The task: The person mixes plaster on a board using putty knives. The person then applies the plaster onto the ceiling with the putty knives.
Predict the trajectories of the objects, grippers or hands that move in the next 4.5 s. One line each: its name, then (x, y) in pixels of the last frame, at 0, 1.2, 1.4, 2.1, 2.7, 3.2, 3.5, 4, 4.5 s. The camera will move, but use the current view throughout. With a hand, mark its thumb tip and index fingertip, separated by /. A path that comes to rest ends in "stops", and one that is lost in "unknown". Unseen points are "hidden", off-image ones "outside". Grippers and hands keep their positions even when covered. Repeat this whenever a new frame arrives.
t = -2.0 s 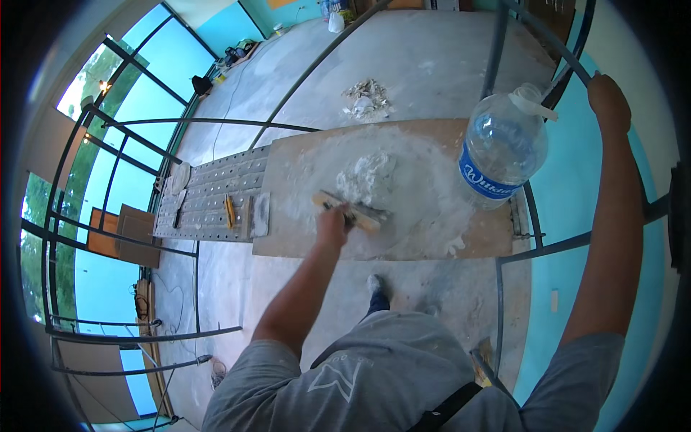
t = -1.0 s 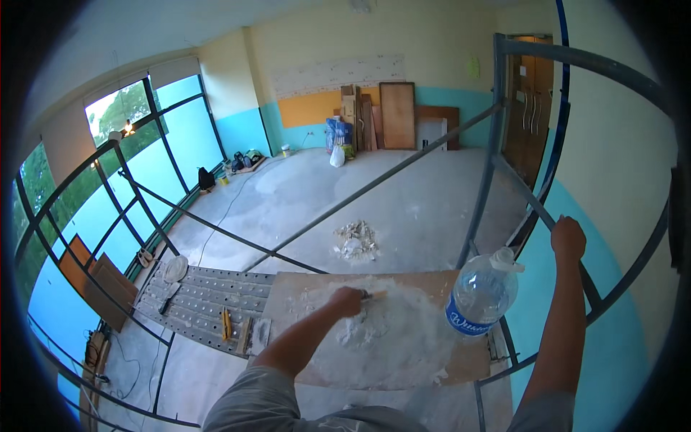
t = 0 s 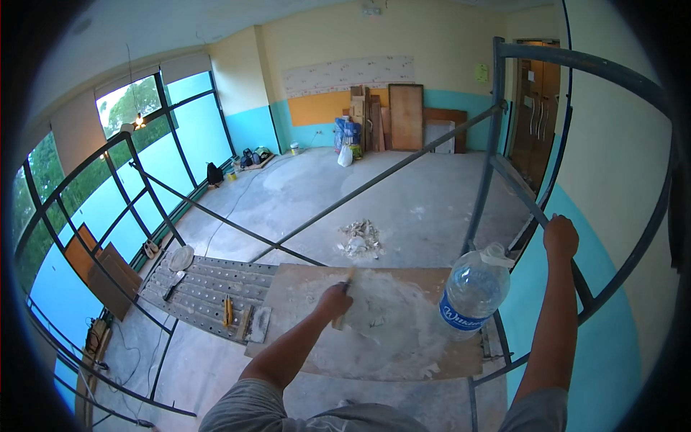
wide putty knife with wooden handle: (345, 294) (347, 279) (363, 275) (375, 311) (334, 307) (335, 327) (330, 365) (343, 296) (354, 297)
left hand: (348, 297)/(347, 293) (335, 289)/(345, 282) (351, 283)/(359, 276) (358, 310)/(369, 310) (325, 318)/(328, 309) (336, 325)/(333, 321) (332, 354)/(330, 351) (349, 294)/(344, 292) (341, 309)/(349, 302)
right hand: (555, 215)/(557, 228) (565, 214)/(571, 226) (565, 210)/(570, 223) (568, 216)/(572, 228) (560, 217)/(564, 223) stops

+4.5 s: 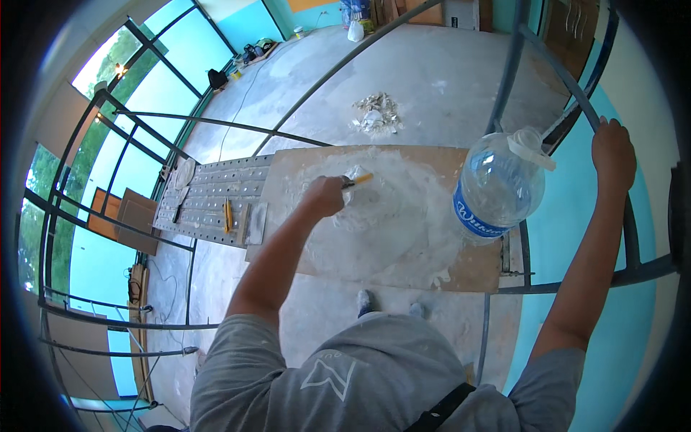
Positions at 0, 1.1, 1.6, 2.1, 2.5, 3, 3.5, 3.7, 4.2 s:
wide putty knife with wooden handle: (352, 184) (301, 211) (367, 152) (431, 206) (398, 218) (337, 189) (348, 237) (333, 203) (344, 203)
left hand: (336, 199)/(346, 190) (309, 200)/(305, 207) (371, 154)/(369, 146) (420, 196)/(437, 194) (383, 201)/(390, 202) (335, 197)/(335, 190) (340, 240)/(339, 230) (337, 193)/(336, 190) (337, 210)/(338, 202)
right hand: (605, 120)/(609, 134) (604, 123)/(611, 136) (608, 124)/(617, 142) (612, 124)/(622, 143) (612, 124)/(621, 142) (610, 122)/(619, 139) (607, 122)/(616, 139) (598, 116)/(606, 133) (605, 121)/(614, 138)

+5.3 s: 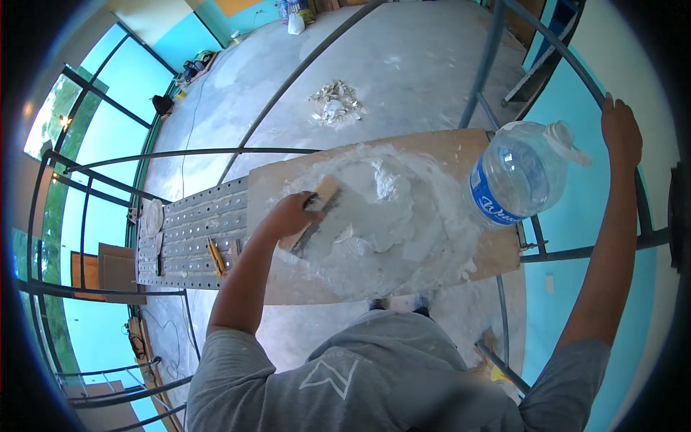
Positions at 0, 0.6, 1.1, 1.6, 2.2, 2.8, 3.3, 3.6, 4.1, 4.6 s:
wide putty knife with wooden handle: (314, 214) (363, 162) (325, 198) (284, 215) (327, 285) (374, 209) (339, 232) (306, 211) (281, 197) (250, 183)
smaller plaster-stained putty knife: (238, 251) (238, 251) (238, 251) (238, 251) (238, 251) (238, 251) (238, 251) (238, 251) (238, 251) (254, 294)
left hand: (320, 220)/(318, 204) (372, 162)/(369, 151) (327, 203)/(323, 186) (285, 220)/(278, 208) (327, 274)/(324, 268) (360, 229)/(363, 215) (341, 251)/(333, 234) (306, 231)/(293, 214) (281, 216)/(274, 195) (246, 204)/(237, 189)
right hand: (610, 97)/(619, 110) (609, 97)/(619, 113) (610, 97)/(618, 110) (606, 92)/(614, 104) (605, 93)/(611, 105) (600, 92)/(605, 102) (619, 105)/(614, 100) (368, 307)/(368, 299) (244, 261)/(242, 257) (250, 282)/(244, 274)

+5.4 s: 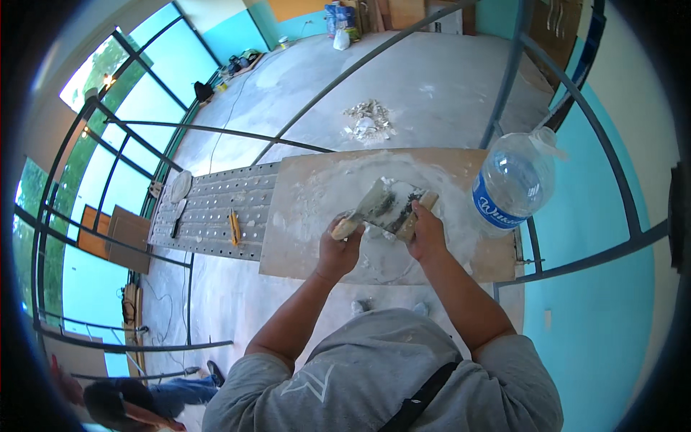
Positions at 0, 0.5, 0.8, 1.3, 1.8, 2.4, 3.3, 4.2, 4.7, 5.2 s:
wide putty knife with wooden handle: (363, 210) (360, 216) (356, 222) (355, 244) (382, 185) (356, 217) (341, 219) (306, 252) (307, 206) (332, 249)
smaller plaster-stained putty knife: (406, 211) (398, 214) (396, 220) (418, 216) (404, 250) (399, 217) (372, 250) (382, 227) (391, 217) (414, 202)
left hand: (362, 229)/(358, 218) (349, 235)/(346, 223) (336, 244)/(340, 232) (340, 256)/(353, 246) (371, 197)/(371, 182) (349, 241)/(345, 228) (331, 197)/(344, 208) (308, 229)/(305, 229) (302, 229)/(301, 219) (326, 266)/(331, 255)
right hand: (414, 202)/(407, 200) (409, 205)/(399, 202) (411, 211)/(399, 206) (430, 206)/(426, 203) (415, 242)/(411, 245) (415, 212)/(408, 210) (384, 237)/(372, 237) (398, 220)/(383, 219) (406, 215)/(399, 209) (422, 203)/(425, 194)

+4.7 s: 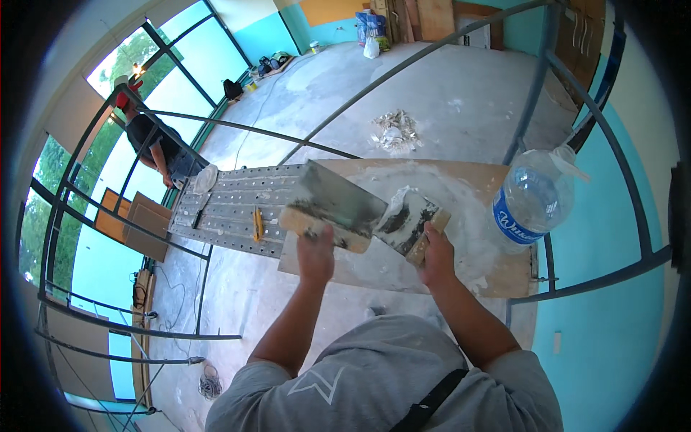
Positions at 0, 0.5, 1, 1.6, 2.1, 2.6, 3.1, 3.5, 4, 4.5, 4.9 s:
wide putty knife with wooden handle: (334, 207) (354, 251) (381, 226) (372, 209) (371, 213) (375, 213) (367, 243) (322, 204) (335, 249) (368, 230) (332, 206)
smaller plaster-stained putty knife: (413, 226) (436, 211) (451, 255) (444, 260) (428, 259) (433, 260) (413, 246) (411, 233) (417, 207) (461, 254) (492, 294)
left hand: (327, 229)/(326, 220) (347, 268)/(353, 257) (365, 226)/(378, 214) (365, 208)/(361, 195) (366, 193)/(362, 190) (372, 193)/(366, 184) (366, 224)/(366, 226) (326, 227)/(324, 219) (327, 262)/(332, 249) (349, 234)/(353, 228) (327, 198)/(321, 200)
right hand: (428, 225)/(421, 219) (445, 213)/(447, 205) (456, 259)/(461, 253) (458, 254)/(457, 251) (445, 255)/(440, 253) (449, 261)/(444, 257) (429, 241)/(416, 238) (426, 232)/(421, 229) (420, 216)/(428, 207) (468, 256)/(480, 248) (498, 297)/(506, 292)

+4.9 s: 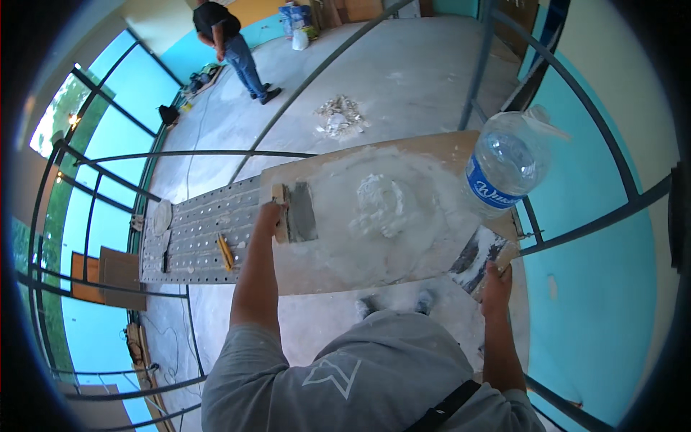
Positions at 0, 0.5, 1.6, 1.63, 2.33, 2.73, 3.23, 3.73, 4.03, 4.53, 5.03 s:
wide putty knife with wooden handle: (294, 212) (323, 216) (335, 270) (337, 267) (355, 187) (366, 216) (359, 223) (373, 214) (379, 216) (376, 196) (335, 198)
smaller plaster-stained putty knife: (483, 261) (475, 264) (393, 206) (390, 205) (459, 260) (452, 249) (453, 245) (459, 255) (451, 255) (444, 257) (434, 244)
left hand: (286, 205)/(281, 209) (323, 211)/(313, 199) (327, 263)/(323, 261) (330, 260)/(326, 258) (361, 179)/(355, 168) (357, 232)/(354, 221) (358, 216)/(353, 207) (360, 225)/(372, 214) (360, 220)/(373, 213) (354, 211)/(368, 200) (335, 209)/(333, 195)
right hand: (490, 263)/(495, 256) (484, 264)/(487, 257) (399, 207)/(413, 200) (396, 207)/(408, 200) (469, 258)/(471, 253) (464, 245)/(463, 241) (466, 240)/(463, 233) (472, 250)/(470, 244) (465, 252)/(463, 249) (459, 258)/(460, 254) (446, 241)/(440, 239)

